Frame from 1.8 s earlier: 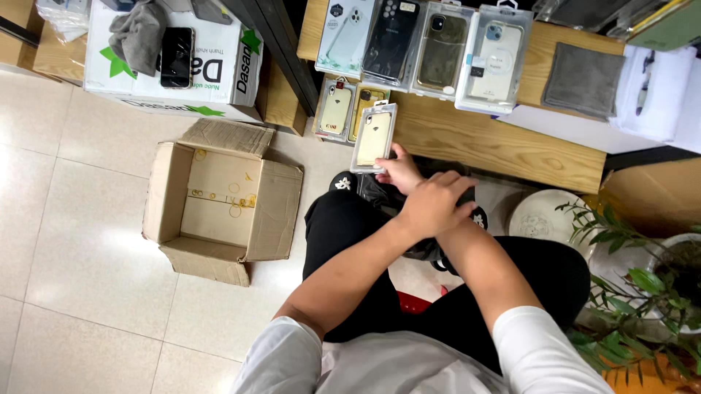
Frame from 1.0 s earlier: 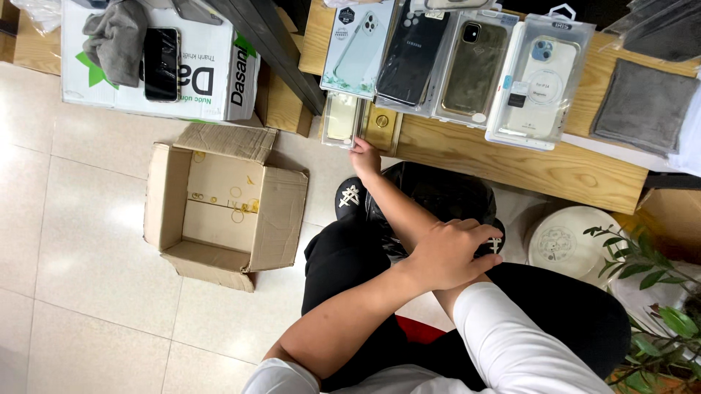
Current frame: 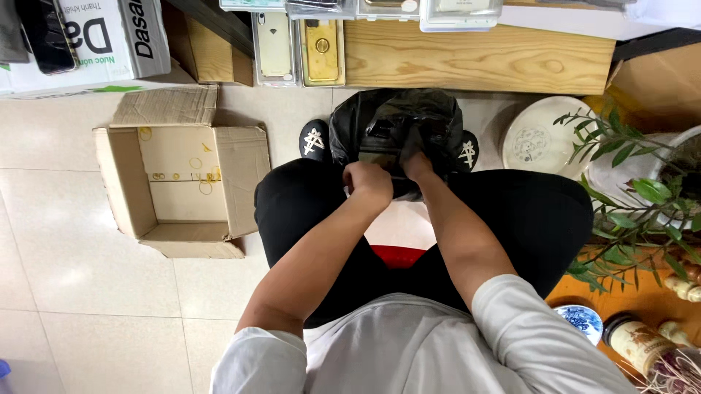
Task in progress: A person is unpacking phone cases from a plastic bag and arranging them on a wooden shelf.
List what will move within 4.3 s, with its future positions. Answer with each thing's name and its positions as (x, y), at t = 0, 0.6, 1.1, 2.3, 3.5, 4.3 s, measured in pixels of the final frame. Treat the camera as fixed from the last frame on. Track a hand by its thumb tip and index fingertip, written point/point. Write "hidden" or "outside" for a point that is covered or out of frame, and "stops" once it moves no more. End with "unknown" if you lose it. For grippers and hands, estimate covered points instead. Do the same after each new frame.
black plastic bag: (394, 129) (409, 127) (406, 129) (401, 131) (525, 387) (525, 387)
boxed yellow phone case with red trim: hidden hidden hidden hidden (428, 94) (411, 144)
boxed gold-trim phone case with white back: hidden hidden hidden hidden (454, 166) (460, 198)
left hand: (372, 195)/(368, 195) (378, 165)/(382, 171) (378, 166)/(383, 174) (386, 174)/(393, 186) (371, 102)/(396, 88) (387, 108)/(363, 103)
right hand: (403, 157)/(408, 152) (424, 152)/(432, 142) (417, 136)/(421, 143) (414, 144)/(414, 154) (478, 155)/(493, 72) (449, 177)/(457, 94)

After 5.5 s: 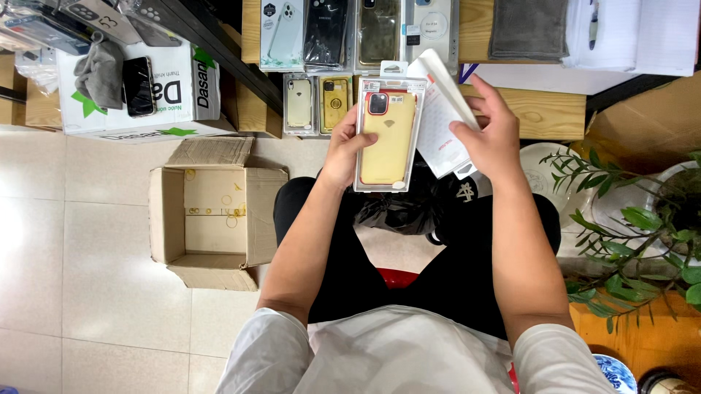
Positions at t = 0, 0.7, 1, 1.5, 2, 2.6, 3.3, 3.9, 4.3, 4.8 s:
boxed yellow phone case with red trim: (387, 136) (400, 169) (354, 125) (332, 113) (337, 101) stops
boxed gold-trim phone case with white back: (447, 115) (500, 75) (497, 74) (492, 69) (483, 72) (438, 131) (372, 79) (385, 83) (340, 64) (386, 100)
boxed yellow phone case with blue sticker: hidden hidden hidden hidden hidden hidden (409, 107) (427, 141) (413, 96) (451, 117)
left hand: (377, 136)/(373, 99) (391, 154)/(374, 137) (348, 110)/(340, 102) (328, 102)/(319, 98) (355, 110)/(337, 91) (405, 141)/(430, 101) (370, 93)/(384, 93) (388, 116)/(384, 100) (365, 88)/(350, 73) (380, 104)/(378, 76)
right hand: (453, 125)/(472, 76) (520, 94)/(537, 79) (516, 94)/(532, 81) (509, 87)/(529, 72) (498, 89)/(519, 73) (472, 116)/(459, 96) (435, 113)/(437, 104) (517, 76)/(467, 90) (452, 102)/(448, 93) (481, 82)/(474, 86)

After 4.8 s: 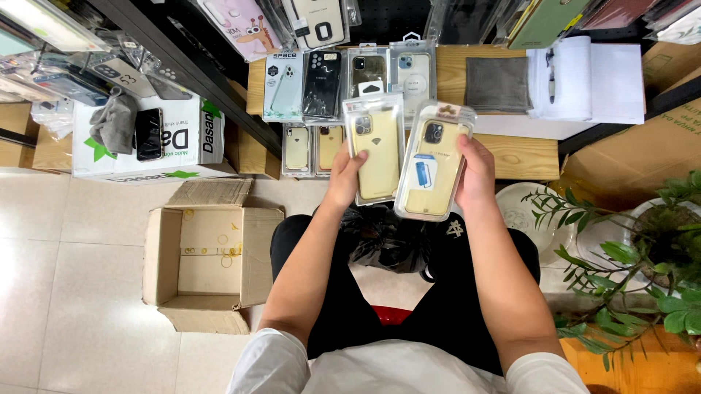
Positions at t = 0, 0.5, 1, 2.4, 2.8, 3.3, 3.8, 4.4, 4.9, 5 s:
boxed gold-trim phone case with white back: (376, 148) (381, 161) (383, 159) (378, 154) (382, 147) (380, 153) (381, 157) hidden hidden hidden
boxed yellow phone case with blue sticker: (434, 162) (421, 165) (455, 157) (428, 165) (407, 174) (431, 164) (404, 180) (352, 164) (331, 166) (328, 166)
left hand: (370, 151)/(368, 127) (387, 158)/(392, 154) (373, 152)/(380, 147) (363, 156)/(372, 148) (396, 169)/(394, 164) (350, 153)/(357, 144) (409, 182)/(400, 175) (374, 199)/(367, 181) (411, 187)/(400, 178) (406, 196)/(400, 188)
right hand: (457, 132)/(452, 136) (444, 136)/(440, 140) (492, 125)/(479, 130) (455, 132)/(448, 141) (431, 142)/(426, 137) (461, 133)/(452, 125) (425, 147)/(425, 137) (366, 181)/(366, 176) unknown

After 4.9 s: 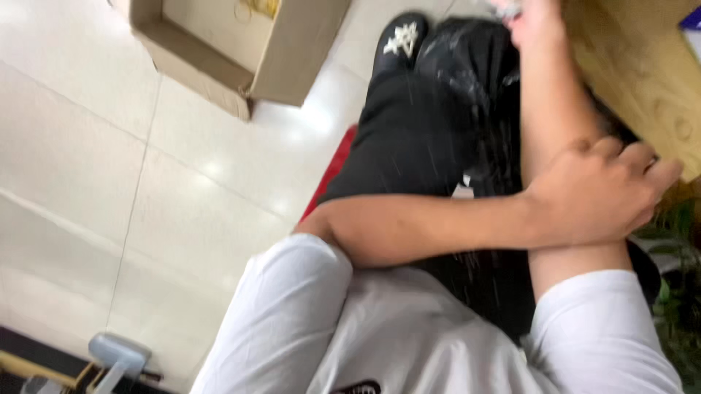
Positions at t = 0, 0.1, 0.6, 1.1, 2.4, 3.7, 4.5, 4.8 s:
black plastic bag: (471, 77) (471, 77) (471, 77) (471, 77) (504, 128) (462, 156) stops
boxed yellow phone case with blue sticker: (495, 24) (486, 18) outside outside stops
blue phone case in plastic sleeve: hidden hidden hidden hidden hidden (541, 217) outside (690, 161)
stack of boxed red-trim phone cases: hidden hidden hidden hidden hidden (555, 275) (597, 271) (588, 242)
left hand: (647, 195)/(649, 174) (623, 198)/(625, 180) (607, 203)/(596, 172) (556, 170)/(561, 160) (486, 169)/(485, 162) (331, 136)/(328, 120) outside outside

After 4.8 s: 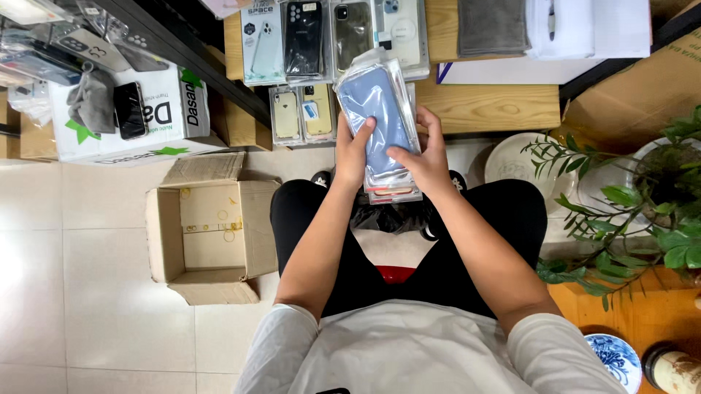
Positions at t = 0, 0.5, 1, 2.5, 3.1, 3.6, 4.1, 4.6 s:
blue phone case in plastic sleeve: (378, 118) (415, 105) (405, 111) hidden (350, 111) stops
blue phone case in sleeve with small label: hidden (370, 110) (366, 113) (320, 96) (379, 135) (358, 115) hidden hidden
stack of boxed red-trim phone cases: (392, 184) (379, 176) (370, 164) (311, 141) (271, 117) (293, 103) (312, 105) (332, 111)
left hand: (375, 117)/(365, 106) (369, 120)/(341, 91) (375, 121)/(336, 102) (310, 106)/(281, 96) (248, 113)/(233, 114) (273, 100)/(253, 97) (300, 100)/(280, 92) (298, 100)/(294, 92)
right hand: (385, 153)/(415, 108) (425, 127)/(422, 119) (417, 132)/(414, 128) (341, 112)/(342, 110) (385, 140)/(386, 143) (360, 121)/(370, 110) (356, 129)/(358, 115) (358, 112)/(354, 107)

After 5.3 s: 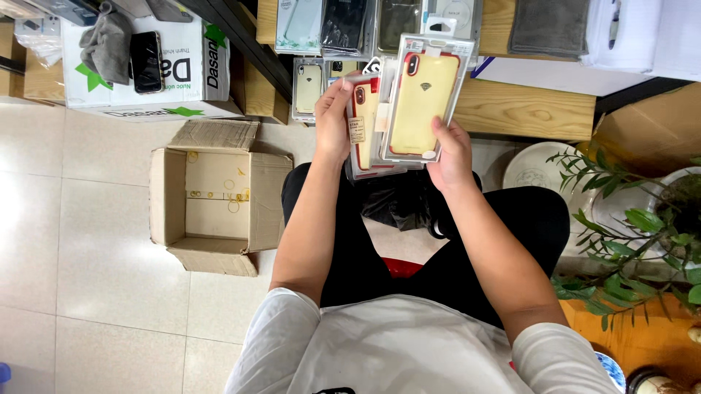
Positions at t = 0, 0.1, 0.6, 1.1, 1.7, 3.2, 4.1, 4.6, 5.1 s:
black plastic bag: (396, 205) (396, 205) (396, 205) (396, 205) (396, 205) (403, 154) (404, 171) (403, 172) (400, 180)
stack of boxed red-trim phone cases: (411, 107) (417, 104) (414, 106) (402, 115) (392, 104) (381, 83) stops
left hand: (350, 83)/(359, 75) (344, 81)/(356, 72) (369, 91)/(363, 74) (368, 91)/(358, 72) (428, 171)/(422, 162) (405, 183)/(413, 172) (351, 197)/(350, 169) (365, 206)/(363, 191) (363, 203)/(359, 189)
right hand: (435, 119)/(427, 112) (443, 114)/(433, 105) (433, 120)/(429, 105) (416, 128)/(418, 107) (405, 111)/(419, 100) (421, 183)/(418, 168) (429, 197)/(430, 198) (389, 211)/(397, 182) (380, 214)/(392, 192)

